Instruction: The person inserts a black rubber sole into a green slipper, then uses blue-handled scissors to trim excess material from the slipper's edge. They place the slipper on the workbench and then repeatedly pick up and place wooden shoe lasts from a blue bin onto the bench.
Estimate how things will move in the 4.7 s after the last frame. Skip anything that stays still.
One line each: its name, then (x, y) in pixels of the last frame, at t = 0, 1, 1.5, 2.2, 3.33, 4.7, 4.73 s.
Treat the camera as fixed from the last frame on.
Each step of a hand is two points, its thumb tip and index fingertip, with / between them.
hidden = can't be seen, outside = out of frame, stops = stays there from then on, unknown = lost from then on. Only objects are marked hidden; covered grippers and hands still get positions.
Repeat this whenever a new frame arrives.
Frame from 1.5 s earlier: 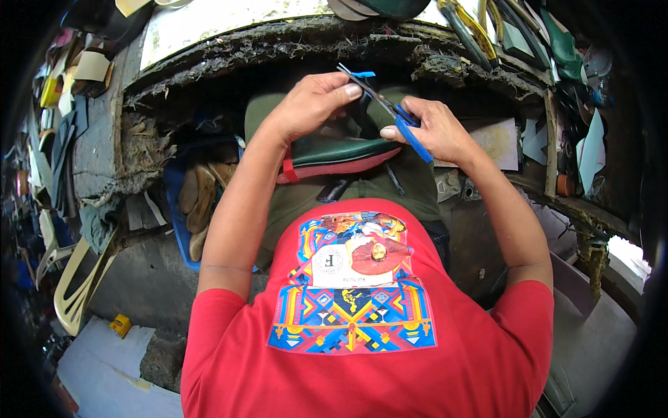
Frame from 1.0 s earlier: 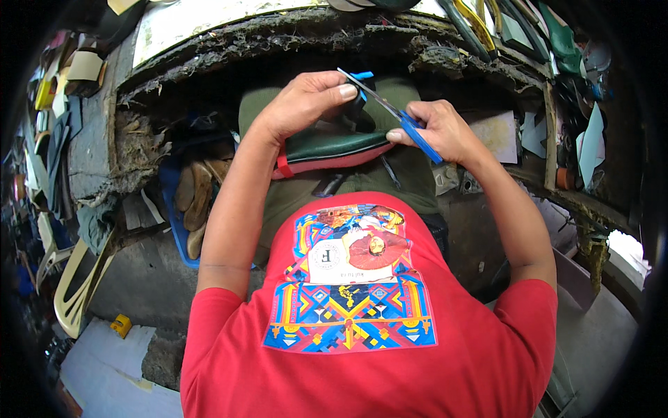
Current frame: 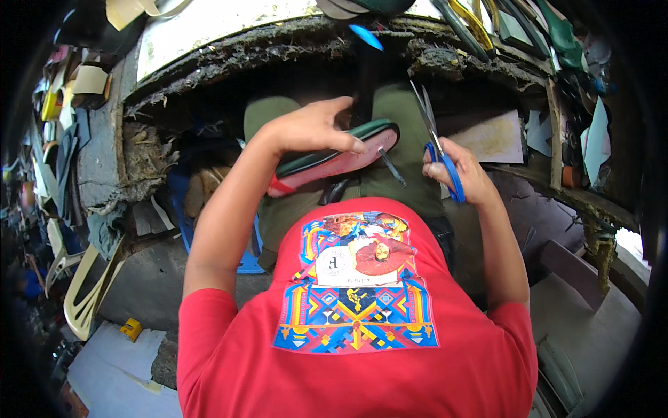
blue-handled scissors: (438, 152) (345, 137) (340, 140) (332, 136) (382, 120) (474, 11) (474, 11)
black slipper with long straps: (336, 164) (306, 143) (302, 147) (306, 151) (308, 149) (246, 171) (239, 170)
green shoe last: (326, 153) hidden hidden hidden hidden (257, 131) (241, 135)
red elastic band: (280, 185) (353, 179) (346, 182) (351, 184) (356, 171) (344, 169) (332, 179)
left hand: (355, 149)/(348, 102) (309, 158)/(275, 128) (285, 126)/(276, 122) (290, 126)/(294, 122) (281, 121)/(281, 104) (162, 196)/(157, 150) (168, 197)/(171, 145)
right hand: (423, 169)/(430, 163) (335, 156)/(355, 146) (330, 161)/(349, 150) (321, 159)/(346, 133) (375, 146)/(386, 130) (347, 143)/(325, 115) (341, 140)/(324, 106)

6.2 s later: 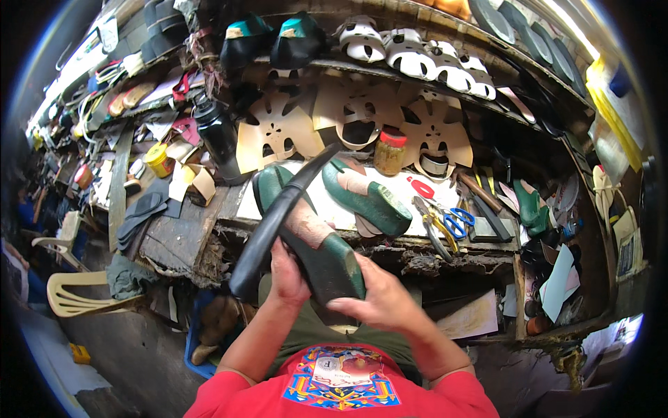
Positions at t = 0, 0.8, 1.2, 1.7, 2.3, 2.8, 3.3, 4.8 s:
black slipper with long straps: (315, 266) (319, 222) (376, 209) (545, 171) (537, 109) (557, 120) (544, 103) hidden
green shoe last: (313, 230) (442, 206) (436, 201) stops
left hand: (266, 229)/(313, 214) (326, 218)/(339, 207) (377, 203)/(394, 204) (378, 308)/(385, 297) (320, 326)/(318, 316) (323, 326)/(320, 324) (321, 321)/(316, 320) (286, 305)/(265, 291)
right hand: (344, 285)/(356, 245) (456, 232)/(462, 224) (427, 252)/(436, 239) (544, 228)/(536, 223) (547, 129)/(542, 133) (570, 141)/(563, 140) (554, 128)/(550, 126) (364, 330)/(367, 320)

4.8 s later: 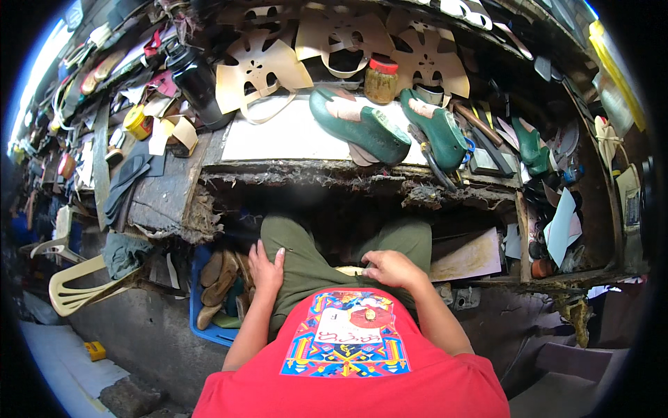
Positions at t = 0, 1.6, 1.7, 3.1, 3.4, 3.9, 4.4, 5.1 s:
green shoe last: (435, 127) (435, 127) (432, 127) (248, 254) stops
green shoe last: (360, 125) (360, 125) (360, 125) (227, 285) (226, 266) stops
brown insole: (360, 154) (360, 154) (360, 154) (360, 154) (360, 154) (346, 121) (360, 130) (363, 132)
left hand: (284, 251)/(260, 240) (302, 249)/(278, 227) (312, 247)/(291, 221) (235, 293)/(232, 280) (270, 294)/(269, 285) (280, 262)/(278, 251) (263, 263)/(268, 264) (270, 290)/(279, 296)
right hand: (367, 270)/(369, 260) (431, 125)/(443, 112) (445, 127)/(459, 119) (250, 257)/(262, 249) (270, 258)/(271, 251) (355, 158)/(361, 141) (379, 167)/(386, 148) (411, 296)/(422, 297)

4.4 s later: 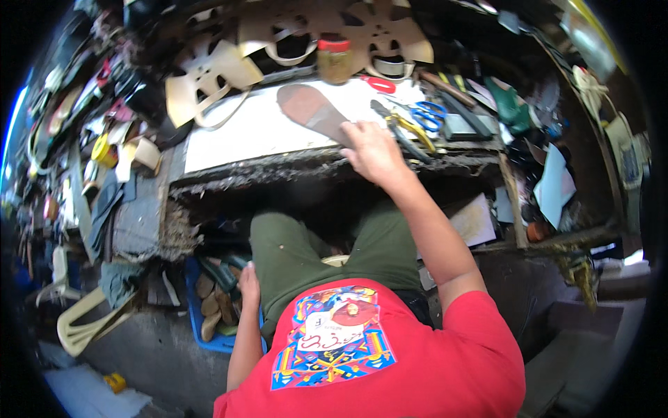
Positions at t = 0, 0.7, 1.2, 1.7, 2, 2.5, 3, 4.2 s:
glue jar with red lid: (334, 60) (334, 60) (334, 60) (334, 60) (334, 60) (334, 60) (334, 62) (342, 79)
left hand: (251, 266)/(256, 266) (264, 291)/(274, 296) (242, 251)/(246, 251) (277, 244)/(247, 226) (274, 248)/(245, 230) (279, 245)/(249, 225) (285, 226)/(263, 212) (253, 294)/(246, 290)
right hand: (345, 150)/(349, 129) (404, 277)/(416, 276) (393, 263)/(403, 249) (342, 159)/(348, 139) (349, 147)/(353, 120) (365, 135)/(366, 115) (326, 66)/(351, 52) (360, 233)/(355, 217)

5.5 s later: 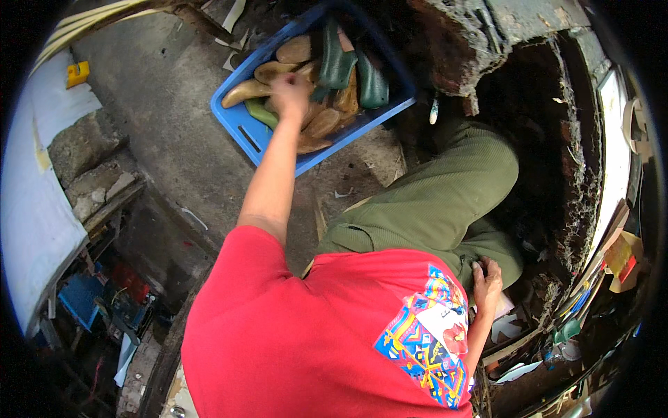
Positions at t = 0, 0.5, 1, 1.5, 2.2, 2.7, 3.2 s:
wooden shoe last: hidden (299, 94) (303, 104) (324, 137) (450, 198) (458, 189) (462, 191)
brown wooden shoe last: (273, 71) (273, 71) (273, 71) (273, 71) (273, 71) (273, 71) (287, 71)
left hand: (299, 78)/(296, 78) (278, 75)/(266, 76) (339, 96)/(320, 88) (303, 184)/(329, 179) (369, 161)/(376, 161) (309, 150)/(309, 132) (277, 68)/(257, 71)
right hand: (476, 266)/(483, 259) (478, 267)/(486, 261) (476, 261)/(484, 255) (468, 233)/(472, 212) (464, 228)/(455, 192) (475, 216)/(454, 182) (478, 222)/(457, 188)

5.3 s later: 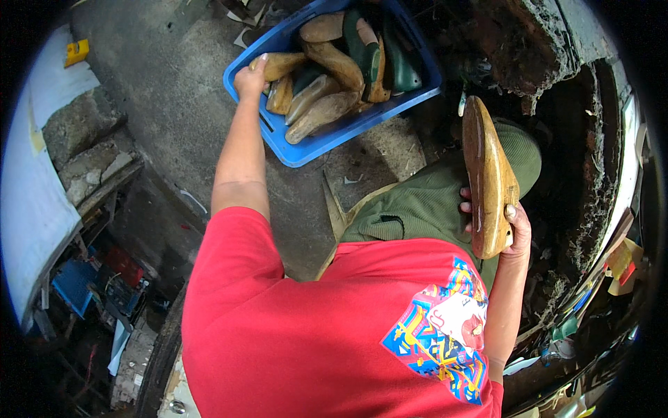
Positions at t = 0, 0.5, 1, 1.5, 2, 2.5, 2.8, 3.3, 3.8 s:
wooden shoe last: (488, 178) (490, 180) (478, 182) (590, 229) (609, 266) (576, 333) (569, 320) stops
wooden shoe last: (280, 94) (282, 88) (337, 139) (579, 251) (606, 288) (565, 332) (570, 312) (579, 308) hidden
left hand: (266, 57)/(261, 71) (294, 100)/(269, 94) (303, 167)/(321, 155) (519, 251)/(532, 183) (585, 270)/(584, 241) (517, 333)/(541, 310) (470, 205)/(486, 184) (477, 180)/(485, 165) (479, 183)/(488, 172)
right hand: (510, 208)/(482, 175) (512, 209)/(482, 176) (493, 216)/(473, 173) (540, 284)/(578, 254) (559, 298)/(583, 304) (558, 355)/(559, 342) (568, 330)/(557, 330) (578, 288)/(587, 291) (579, 297)/(583, 300)

